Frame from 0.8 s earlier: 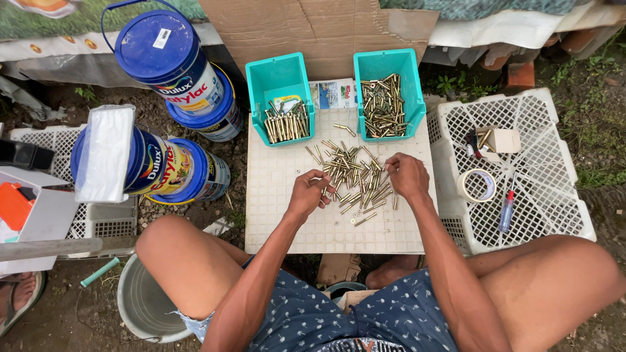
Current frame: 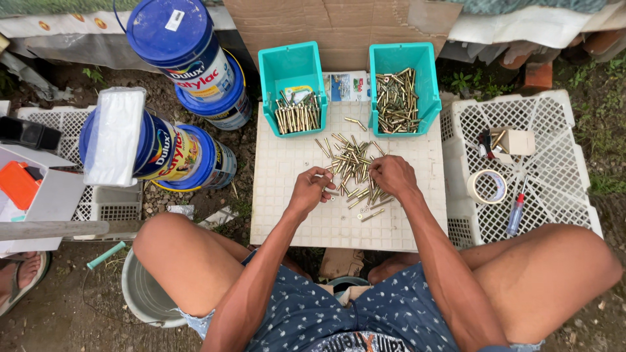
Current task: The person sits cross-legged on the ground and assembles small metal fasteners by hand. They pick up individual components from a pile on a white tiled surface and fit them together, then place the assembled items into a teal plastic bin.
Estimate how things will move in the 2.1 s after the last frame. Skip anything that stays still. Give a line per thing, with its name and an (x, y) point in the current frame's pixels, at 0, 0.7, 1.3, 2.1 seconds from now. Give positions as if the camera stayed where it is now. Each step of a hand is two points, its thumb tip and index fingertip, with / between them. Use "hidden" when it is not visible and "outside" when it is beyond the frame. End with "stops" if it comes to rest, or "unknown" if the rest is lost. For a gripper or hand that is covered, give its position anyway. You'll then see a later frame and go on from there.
right hand: (373, 172)/(370, 171) (367, 176)/(368, 175) (353, 172)/(351, 169) (353, 169)/(350, 168)

